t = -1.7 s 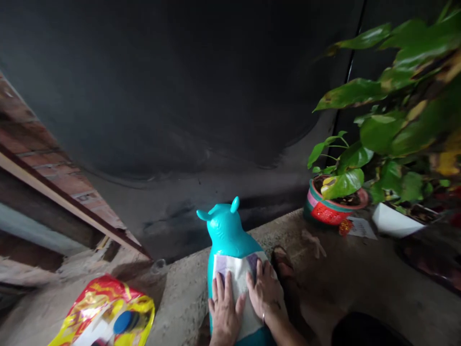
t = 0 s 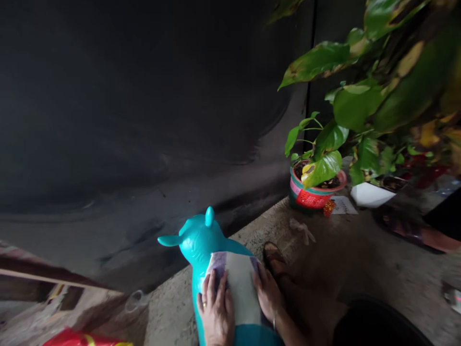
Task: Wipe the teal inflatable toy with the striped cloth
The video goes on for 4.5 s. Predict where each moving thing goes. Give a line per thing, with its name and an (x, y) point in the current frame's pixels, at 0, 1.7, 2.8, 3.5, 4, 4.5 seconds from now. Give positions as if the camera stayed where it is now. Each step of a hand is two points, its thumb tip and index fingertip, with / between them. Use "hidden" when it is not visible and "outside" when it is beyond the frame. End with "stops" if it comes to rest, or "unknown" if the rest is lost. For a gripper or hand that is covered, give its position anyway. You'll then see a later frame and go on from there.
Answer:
white cloth with purple stripes: (238, 286) (229, 305) (224, 303) (225, 303) (232, 330) (235, 337)
left hand: (222, 293)/(224, 276) (213, 319)/(206, 302) (216, 312)/(203, 306) (211, 298)/(196, 294) (223, 342)/(222, 326) unknown
right hand: (258, 282)/(260, 270) (240, 300)/(247, 277) (235, 307)/(229, 284) (219, 304)/(222, 276) outside/(236, 304) (237, 345)/(235, 303)

